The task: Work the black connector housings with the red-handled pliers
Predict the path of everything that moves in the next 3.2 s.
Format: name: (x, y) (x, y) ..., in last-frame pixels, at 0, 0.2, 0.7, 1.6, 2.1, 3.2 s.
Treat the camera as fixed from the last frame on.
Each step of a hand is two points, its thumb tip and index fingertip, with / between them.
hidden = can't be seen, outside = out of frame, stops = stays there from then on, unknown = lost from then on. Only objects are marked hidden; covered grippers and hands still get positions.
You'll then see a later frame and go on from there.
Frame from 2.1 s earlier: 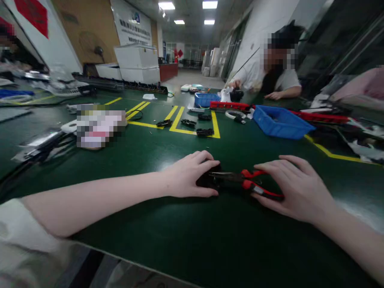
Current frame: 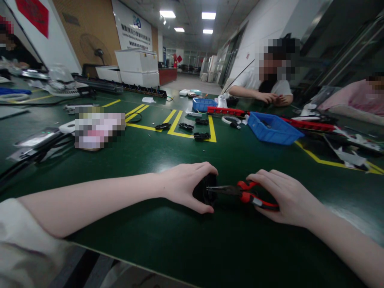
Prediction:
red-handled needle-nose pliers: (243, 192) (242, 192) (243, 194) (242, 194) (242, 196) (253, 191)
left hand: (212, 213)/(216, 176) (212, 214)/(221, 172) (216, 217)/(210, 182) (212, 220)/(212, 182) (207, 204)/(201, 184) (203, 207)/(194, 184)
right hand: (254, 196)/(244, 180) (254, 196)/(244, 180) (254, 196)/(245, 182) (258, 201)/(246, 184) (258, 204)/(246, 187) (265, 197)/(255, 179)

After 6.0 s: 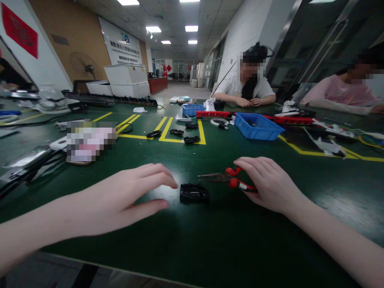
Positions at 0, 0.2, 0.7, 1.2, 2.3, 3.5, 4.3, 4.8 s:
red-handled needle-nose pliers: (230, 178) (237, 168) (236, 174) (230, 187) (231, 186) (230, 185) (226, 185) (227, 180)
black connector housing: (194, 194) (194, 194) (194, 189) (192, 188) (192, 186) (190, 180) (192, 185) (190, 187)
left hand: (167, 203)/(177, 189) (195, 203)/(202, 178) (193, 195)/(196, 189) (192, 193)/(196, 191) (192, 193)/(197, 192) (190, 182)/(200, 173) (198, 202)/(204, 174) (195, 200)/(203, 175)
right hand: (246, 180)/(234, 162) (249, 172)/(241, 157) (239, 181)/(240, 164) (235, 192)/(233, 174) (237, 191)/(232, 174) (237, 194)/(233, 178) (232, 194)/(231, 178) (234, 185)/(229, 165)

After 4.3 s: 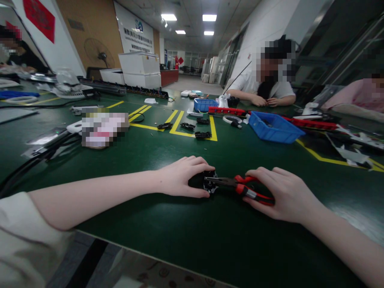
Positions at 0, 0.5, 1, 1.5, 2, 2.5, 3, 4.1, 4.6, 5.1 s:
red-handled needle-nose pliers: (239, 185) (241, 179) (239, 182) (239, 182) (239, 183) (243, 179) (258, 171) (253, 180) (249, 168) (241, 166)
left hand: (208, 198)/(216, 170) (205, 196)/(215, 172) (205, 196)/(215, 172) (205, 196)/(215, 173) (205, 196)/(215, 173) (205, 196)/(215, 173) (257, 266)/(264, 226) (203, 194)/(210, 182) (206, 189)/(211, 178) (206, 189)/(209, 175)
right hand: (244, 194)/(245, 178) (248, 185)/(244, 165) (243, 188)/(241, 170) (243, 190)/(238, 171) (244, 191)/(239, 174) (246, 187)/(243, 168) (254, 174)/(261, 167) (256, 183)/(248, 165) (250, 178)/(250, 162) (238, 174)/(241, 159)

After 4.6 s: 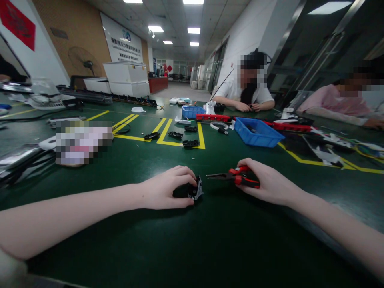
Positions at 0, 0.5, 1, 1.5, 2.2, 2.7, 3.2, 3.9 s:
red-handled needle-nose pliers: (235, 176) (227, 175) (222, 183) (221, 186) (222, 188) (223, 191) (226, 192) (224, 188)
black connector housing: (189, 189) (189, 187) (189, 189) (189, 192) (189, 192) (190, 196) (197, 193) (195, 190)
left hand: (193, 203)/(197, 190) (193, 203)/(195, 187) (194, 205)/(203, 181) (195, 206)/(203, 178) (196, 207)/(204, 179) (200, 220)/(204, 184) (206, 215)/(193, 192) (205, 213)/(193, 193)
right hand: (237, 186)/(236, 170) (225, 184)/(226, 168) (221, 192)/(220, 174) (221, 195)/(217, 178) (222, 197)/(218, 182) (222, 200)/(219, 185) (223, 201)/(221, 187) (222, 197)/(221, 180)

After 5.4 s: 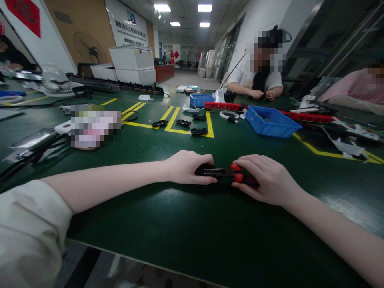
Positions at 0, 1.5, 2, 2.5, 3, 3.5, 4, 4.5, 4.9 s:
left hand: (215, 182)/(210, 169) (216, 182)/(208, 170) (215, 181)/(208, 171) (215, 182)/(206, 171) (215, 180)/(205, 170) (214, 176)/(205, 167) (215, 174)/(204, 168) (215, 178)/(205, 168) (214, 179)/(206, 167)
right hand: (233, 182)/(232, 165) (233, 180)/(232, 167) (235, 178)/(235, 167) (242, 171)/(237, 159) (235, 173)/(236, 161) (237, 173)/(234, 160) (239, 174)/(234, 161) (239, 173)/(233, 159) (244, 171)/(231, 159)

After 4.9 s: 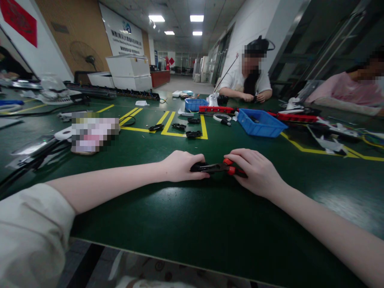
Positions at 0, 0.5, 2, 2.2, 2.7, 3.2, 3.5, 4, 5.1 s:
right hand: (235, 169)/(223, 158) (233, 168)/(228, 160) (222, 177)/(228, 168) (222, 177)/(228, 168) (225, 175)/(228, 168) stops

